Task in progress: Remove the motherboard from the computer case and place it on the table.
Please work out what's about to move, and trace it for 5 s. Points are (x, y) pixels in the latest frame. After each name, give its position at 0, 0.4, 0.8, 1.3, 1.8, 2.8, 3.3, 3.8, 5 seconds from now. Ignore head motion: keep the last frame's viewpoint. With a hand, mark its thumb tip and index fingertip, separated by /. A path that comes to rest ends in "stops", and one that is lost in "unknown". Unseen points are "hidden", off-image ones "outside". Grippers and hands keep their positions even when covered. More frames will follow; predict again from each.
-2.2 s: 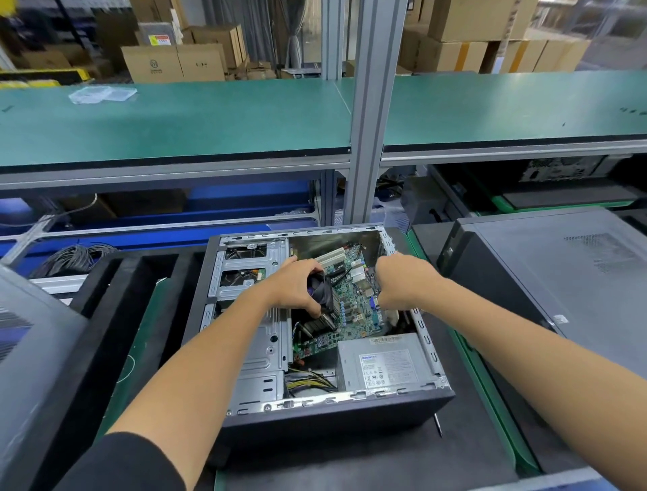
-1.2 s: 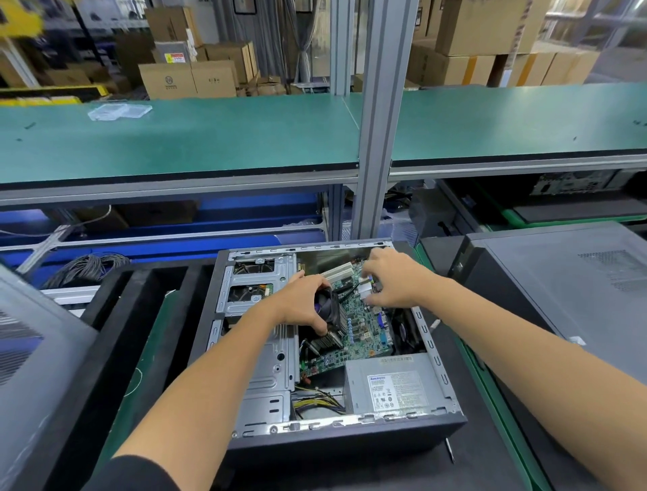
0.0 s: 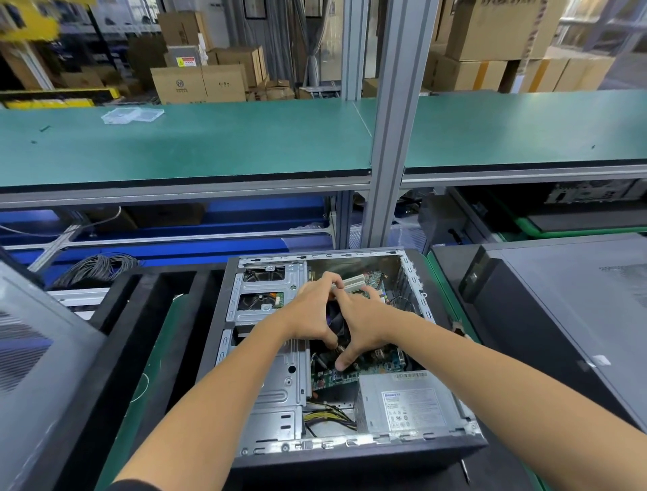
green motherboard with CPU fan: (354, 330) (354, 332) (354, 328) (358, 332) (360, 326) (370, 329) (397, 322) (420, 311) (515, 300)
black cable with orange connector: hidden hidden hidden hidden hidden hidden hidden (354, 270) (388, 259)
left hand: (337, 344)/(341, 286) (339, 343)/(337, 293) (326, 304)/(332, 296) (326, 301)/(327, 301) (326, 297)/(329, 299) (329, 294)/(331, 301) (341, 284)/(339, 299) (350, 283)/(349, 298) (403, 259)/(403, 263)
right hand: (333, 367)/(330, 284) (336, 359)/(332, 301) (341, 354)/(335, 305) (353, 354)/(348, 311) (347, 348)/(345, 304) (366, 341)/(365, 294) (391, 330)/(389, 280) (418, 321)/(406, 267) (520, 313)/(501, 250)

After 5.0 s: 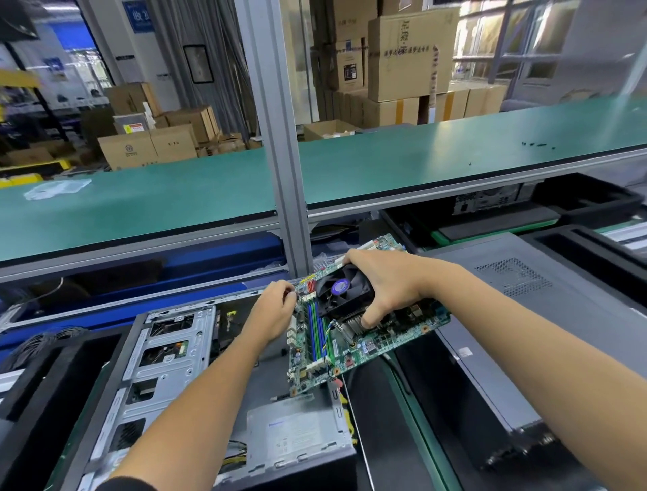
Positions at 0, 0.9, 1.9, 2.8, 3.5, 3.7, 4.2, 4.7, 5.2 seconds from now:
green motherboard with CPU fan: (360, 312) (384, 289) (244, 320) (195, 344) (185, 343) (177, 347) (167, 296) stops
open computer case: (227, 395) (227, 395) (227, 395) (227, 395) (227, 395) (227, 395) (225, 415) (222, 419) (220, 408)
black cable with orange connector: (290, 291) (284, 323) hidden (284, 300) stops
left hand: (292, 290)/(295, 292) (278, 297)/(286, 286) (155, 305)/(156, 323) (125, 324)/(122, 317) (122, 345)/(118, 340) (112, 369)/(108, 363) (145, 444)/(128, 472) (158, 453)/(144, 477) (159, 435)/(144, 461)
right hand: (360, 324)/(348, 269) (384, 302)/(374, 245) (226, 343)/(227, 294) (169, 370)/(179, 309) (168, 381)/(178, 317) (171, 407)/(172, 342) (219, 431)/(239, 418) (229, 431)/(243, 445) (228, 414)/(243, 425)

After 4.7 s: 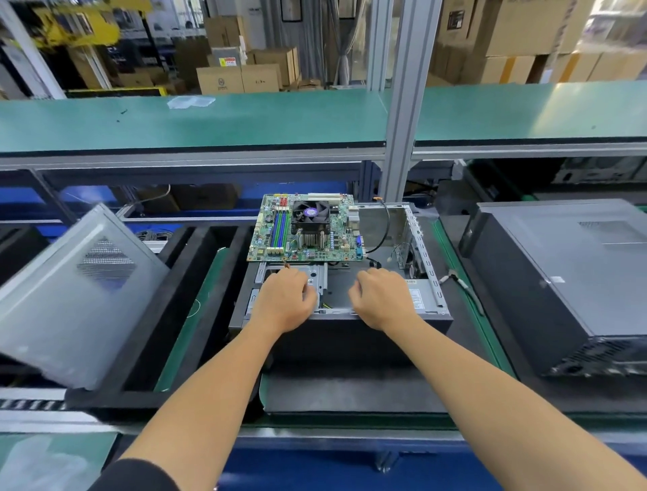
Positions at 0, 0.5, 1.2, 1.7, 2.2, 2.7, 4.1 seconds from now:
open computer case: (342, 281) (340, 275) (335, 250) (334, 240) (334, 234) stops
left hand: (308, 283)/(298, 294) (306, 274)/(297, 286) (304, 244)/(297, 254) (303, 235)/(296, 242) (302, 230)/(296, 236) (301, 230)/(295, 235) (300, 217)/(297, 216)
right hand: (357, 282)/(367, 293) (356, 273)/(366, 283) (349, 245)/(357, 249) (348, 235)/(354, 237) (347, 230)/(352, 230) (347, 230)/(352, 229) (335, 207)/(340, 199)

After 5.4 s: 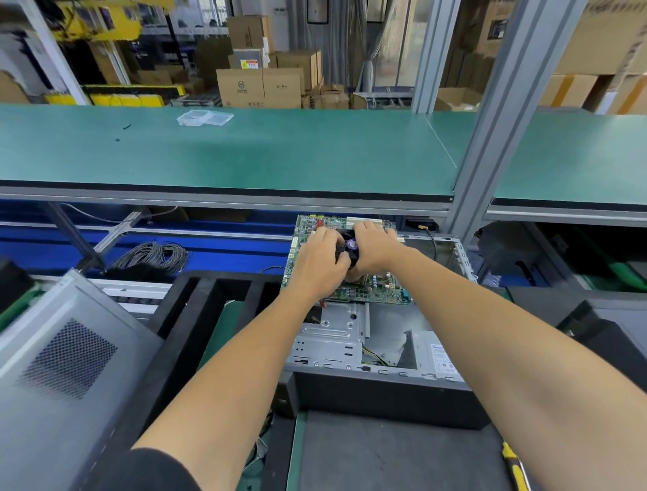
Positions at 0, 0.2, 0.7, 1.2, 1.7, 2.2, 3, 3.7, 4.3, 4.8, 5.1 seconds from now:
green motherboard with CPU fan: (344, 260) (351, 265) (363, 287) (376, 346) (391, 397) (389, 399) outside outside outside outside outside
left hand: (344, 249)/(341, 242) (334, 248)/(332, 243) (356, 262)/(349, 251) (347, 313)/(364, 294) (401, 431)/(395, 360) (400, 424)/(395, 350) outside/(410, 437) outside outside outside outside
right hand: (343, 276)/(355, 237) (344, 282)/(359, 243) (354, 313)/(365, 263) (365, 376)/(382, 317) (385, 441)/(390, 358) (392, 427)/(387, 350) outside/(426, 454) (432, 486)/(424, 418) (423, 420)/(435, 371) (439, 421)/(454, 420) (432, 475)/(458, 485)

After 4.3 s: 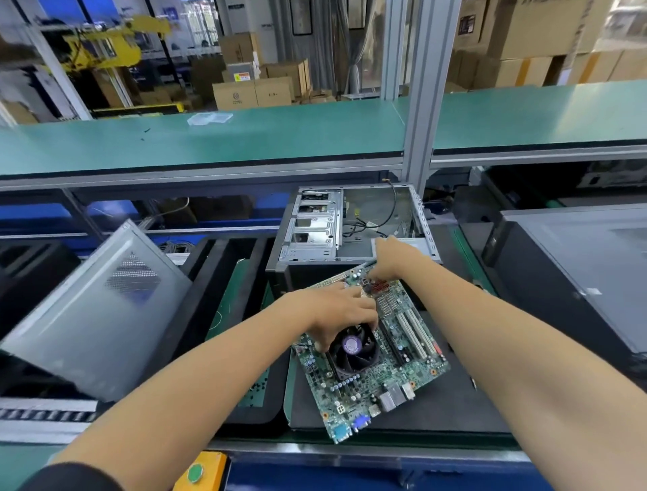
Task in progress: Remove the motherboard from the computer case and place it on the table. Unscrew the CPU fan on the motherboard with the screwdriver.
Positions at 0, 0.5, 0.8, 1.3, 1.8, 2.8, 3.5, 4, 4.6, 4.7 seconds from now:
green motherboard with CPU fan: (368, 349) (364, 369) (369, 364) (374, 367) (373, 361) stops
yellow and black screwdriver: (451, 334) (451, 334) (451, 334) (451, 334) (451, 334) (451, 334) (453, 308) (385, 281) (335, 305) (334, 307)
left hand: (324, 354)/(372, 323) (324, 350)/(370, 333) (340, 332)/(378, 332) (341, 327)/(379, 329) (385, 298)/(382, 298) (458, 319)/(442, 309) (460, 296)/(459, 294) (350, 291)/(350, 289) (325, 336)/(329, 334) (324, 338)/(329, 335)
right hand: (370, 273)/(379, 249) (380, 273)/(386, 266) (378, 307)/(393, 308) (388, 312)/(400, 316) (404, 295)/(409, 301) (469, 307)/(472, 318) (460, 290)/(470, 306) (383, 281)/(390, 283) (329, 296)/(340, 298) (326, 298)/(338, 301)

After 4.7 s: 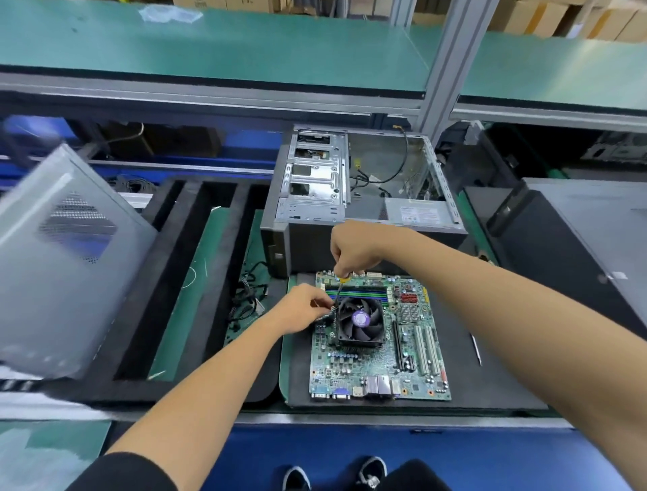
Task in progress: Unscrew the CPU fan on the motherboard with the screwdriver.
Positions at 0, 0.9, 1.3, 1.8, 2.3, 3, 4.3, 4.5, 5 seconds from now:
left hand: (326, 310)/(330, 306) (330, 306)/(333, 307) (330, 305)/(333, 305) (329, 306)/(333, 305) (328, 306)/(332, 304) (330, 302)/(331, 310) (338, 281)/(357, 275) (328, 284)/(342, 289) (345, 284)/(330, 301)
right hand: (339, 269)/(352, 273) (339, 271)/(353, 271) (339, 272)/(353, 272) (344, 273)/(354, 269) (343, 273)/(350, 275) (328, 256)/(349, 269) (347, 275)/(353, 265) (338, 275)/(334, 265) (334, 274)/(362, 271)

